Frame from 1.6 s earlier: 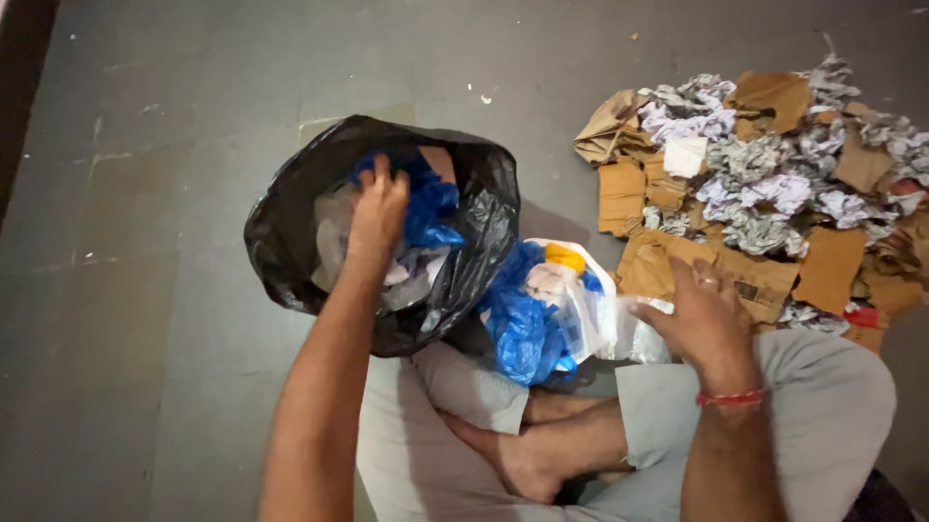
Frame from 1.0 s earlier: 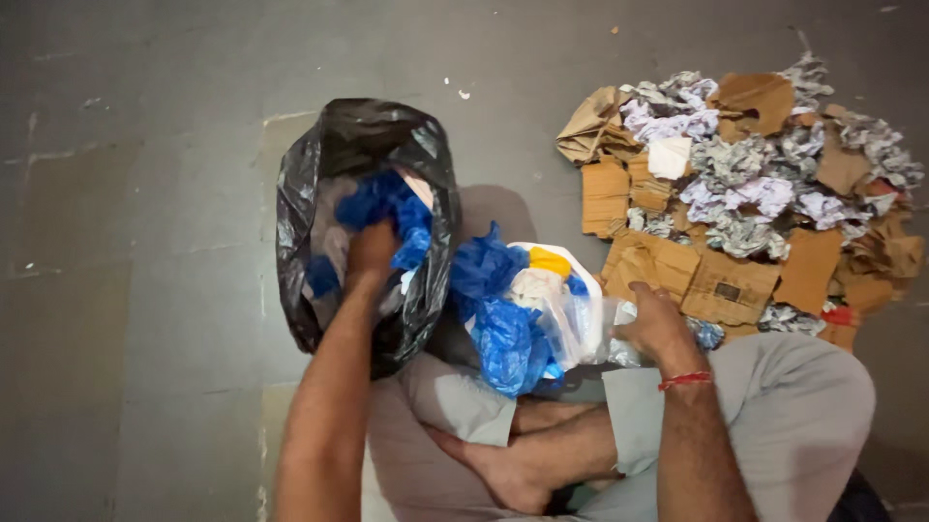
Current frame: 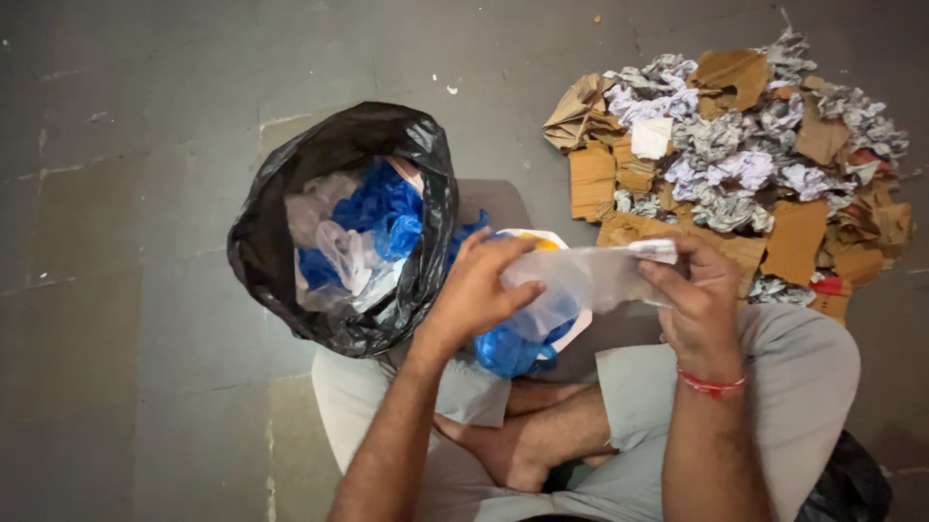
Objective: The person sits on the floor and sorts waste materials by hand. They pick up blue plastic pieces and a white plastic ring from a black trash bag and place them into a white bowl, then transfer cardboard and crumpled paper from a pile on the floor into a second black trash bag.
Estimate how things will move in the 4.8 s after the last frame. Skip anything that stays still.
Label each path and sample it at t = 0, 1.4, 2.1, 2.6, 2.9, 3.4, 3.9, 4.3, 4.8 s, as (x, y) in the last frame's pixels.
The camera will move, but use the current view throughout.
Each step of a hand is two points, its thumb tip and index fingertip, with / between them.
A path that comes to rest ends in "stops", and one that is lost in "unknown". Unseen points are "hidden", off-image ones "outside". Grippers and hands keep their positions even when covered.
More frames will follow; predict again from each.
clear plastic bag: (581, 280) (541, 283) (525, 271) (511, 289) (525, 281) (363, 166) (360, 166) stops
blue plastic bag: (505, 351) (505, 351) (505, 351) (505, 351) (505, 351) (505, 351) (505, 351) (485, 314) (540, 267)
left hand: (547, 288)/(540, 240) (485, 277)/(502, 260) (528, 298)/(506, 249) (505, 298)/(508, 282) (516, 296)/(516, 285) (359, 183)/(355, 164) (371, 200)/(374, 197) (355, 184)/(355, 164) (529, 294)/(508, 238)
right hand: (648, 265)/(651, 242) (577, 278)/(563, 275) (547, 283)/(548, 271) (530, 295)/(552, 255) (540, 280)/(551, 266) (550, 269)/(549, 256) (563, 265)/(560, 255) (502, 328)/(490, 290) (573, 263)/(577, 250)

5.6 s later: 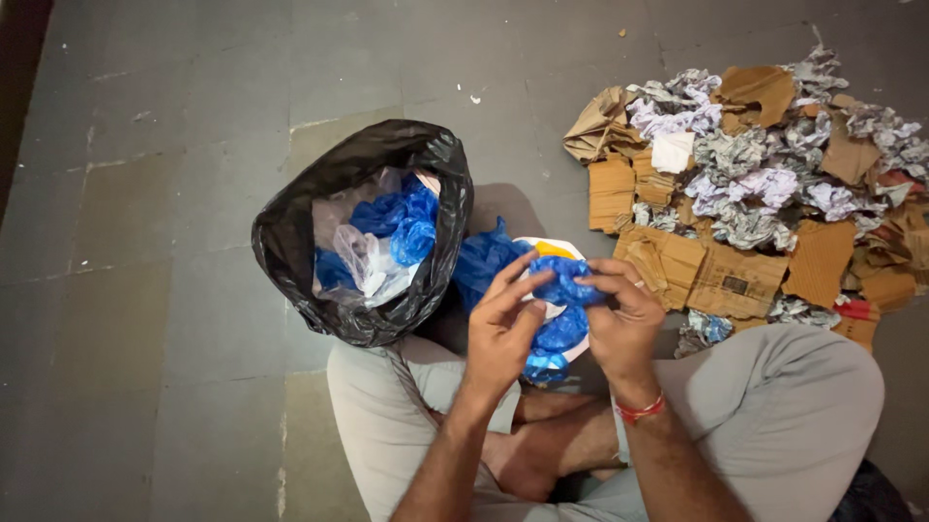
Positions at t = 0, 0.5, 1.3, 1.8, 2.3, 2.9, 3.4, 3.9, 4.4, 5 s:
blue plastic bag: (563, 280) (534, 287) (394, 213) hidden hidden hidden hidden hidden hidden hidden
blue plastic bag: (559, 332) (559, 332) (559, 332) (559, 332) (507, 327) (561, 288) (551, 267) (523, 273) (549, 291) (373, 195)
left hand: (541, 306)/(545, 278) (528, 297)/(516, 268) (404, 222)/(381, 208) (372, 220)/(371, 216) (380, 210)/(378, 203) (547, 294)/(533, 253) (540, 287)/(522, 254) (529, 291)/(531, 274) (540, 306)/(522, 270) (378, 202)/(364, 196)
right hand: (583, 292)/(578, 279) (561, 290)/(560, 273) (569, 283)/(580, 256) (548, 304)/(552, 282) (521, 335)/(508, 317) (582, 283)/(589, 260) (561, 283)/(569, 260) (544, 300)/(561, 274) (550, 302)/(557, 271) (549, 296)/(551, 267)

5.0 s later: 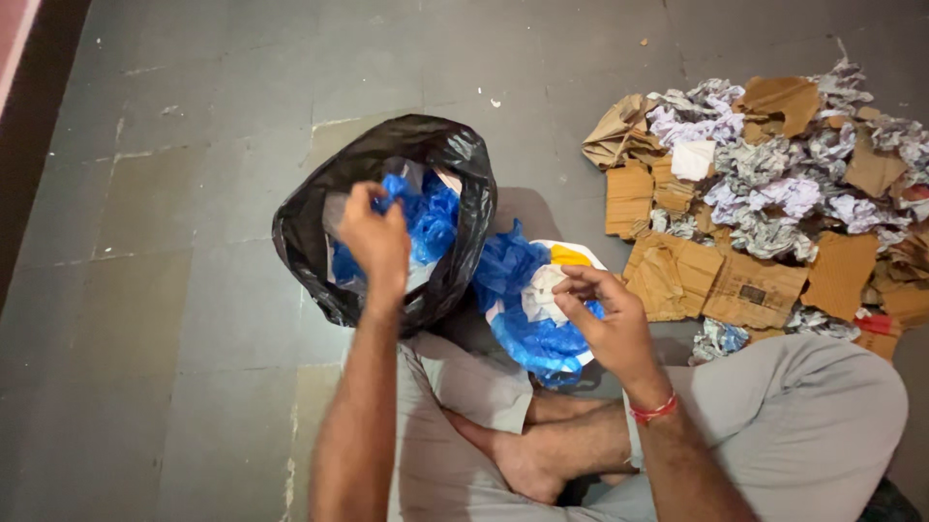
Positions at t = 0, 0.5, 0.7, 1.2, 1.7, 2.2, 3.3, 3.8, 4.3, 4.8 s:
blue plastic bag: (392, 191) (390, 214) (388, 211) hidden hidden hidden hidden hidden hidden hidden
blue plastic bag: (504, 265) (504, 265) (504, 265) (505, 254) (518, 257) (562, 274) (563, 274) (541, 281) (554, 288) (536, 282)
left hand: (395, 199)/(382, 192) (399, 233)/(396, 231) (401, 231)/(396, 230) (502, 268)/(506, 260) (511, 283)/(506, 273) (543, 294)/(531, 262) (547, 292)/(526, 262) (540, 295)/(543, 286) (556, 311)/(547, 272) (535, 287)/(531, 273)
right hand: (561, 299)/(564, 270) (579, 283)/(581, 266) (578, 281)/(581, 271) (540, 316)/(541, 290) (546, 291)/(553, 264) (576, 291)/(575, 271) (575, 289)/(594, 269) (559, 307)/(558, 275) (566, 291)/(566, 277) (565, 302)/(558, 275)

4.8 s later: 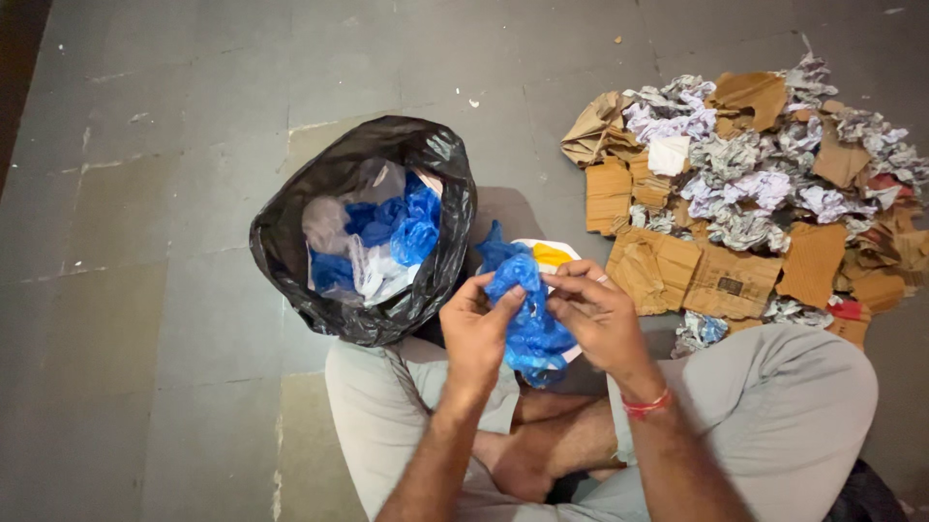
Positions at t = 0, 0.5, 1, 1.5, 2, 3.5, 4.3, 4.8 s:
blue plastic bag: (520, 287) (522, 279) (522, 296) (365, 190) (370, 225) hidden hidden hidden
blue plastic bag: (498, 251) (498, 251) (498, 251) (498, 251) (498, 251) (508, 271) (519, 293) (536, 281)
left hand: (519, 290)/(515, 276) (532, 299)/(528, 282) (523, 310)/(520, 281) (362, 204)/(366, 199) (384, 250)/(383, 243) (510, 274)/(501, 256) (513, 289)/(496, 263) (541, 304)/(523, 261)
right hand: (551, 303)/(542, 277) (546, 302)/(553, 283) (545, 303)/(532, 285) (566, 276)/(567, 257) (523, 312)/(512, 293) (519, 317)/(527, 267) (531, 323)/(524, 285) (531, 294)/(554, 265)

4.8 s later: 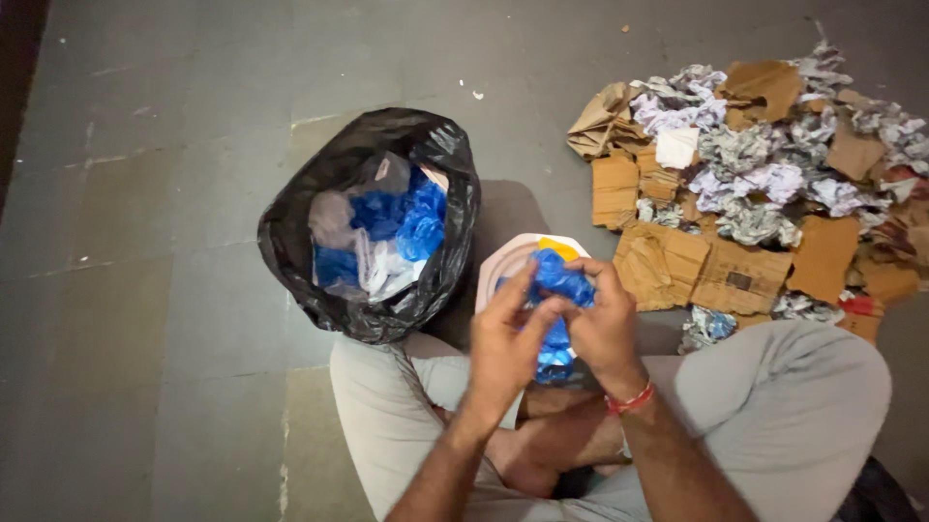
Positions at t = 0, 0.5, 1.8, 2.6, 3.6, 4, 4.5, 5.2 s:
blue plastic bag: (557, 281) (519, 294) (374, 217) hidden hidden hidden hidden hidden
white plastic bag with red print: hidden hidden (535, 287) (566, 260) (539, 274) (565, 277) (542, 264) (558, 283)
left hand: (556, 304)/(537, 260) (519, 298)/(515, 273) (385, 244)/(381, 240) (530, 276)/(522, 240) (548, 286)/(533, 253) (547, 294)/(538, 257) (532, 272)/(533, 262) (564, 298)/(536, 252)
right hand: (544, 293)/(568, 264) (551, 312)/(526, 291) (555, 305)/(548, 278) (591, 269)/(588, 249) (540, 310)/(548, 254) (565, 288)/(572, 261) (540, 301)/(562, 257) (581, 286)/(596, 269)

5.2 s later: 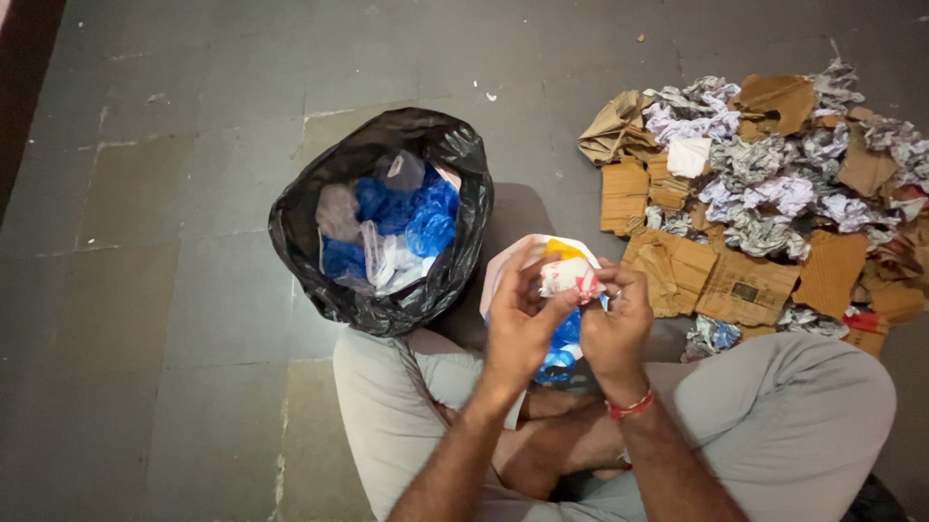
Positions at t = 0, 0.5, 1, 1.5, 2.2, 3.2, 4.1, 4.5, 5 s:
white plastic bag with red print: (568, 280) (406, 194) hidden hidden hidden hidden hidden hidden hidden
yellow plastic piece: (563, 251) (563, 251) (563, 251) (546, 261) (591, 262) (588, 268) (436, 224) (387, 207) (399, 223)
left hand: (568, 298)/(541, 252) (406, 197)/(390, 193) (397, 243)/(394, 243) (388, 226)/(392, 214) (559, 270)/(553, 247) (550, 295)/(520, 248) (433, 231)/(426, 214) (372, 197)/(366, 202) (407, 242)/(408, 243)
right hand: (584, 287)/(599, 270) (579, 279)/(579, 261) (562, 298)/(564, 270) (559, 284)/(559, 263) (589, 279)/(604, 236) (579, 276)/(588, 264) (600, 269)/(620, 232) (543, 332)/(546, 292) (568, 332)/(555, 289)

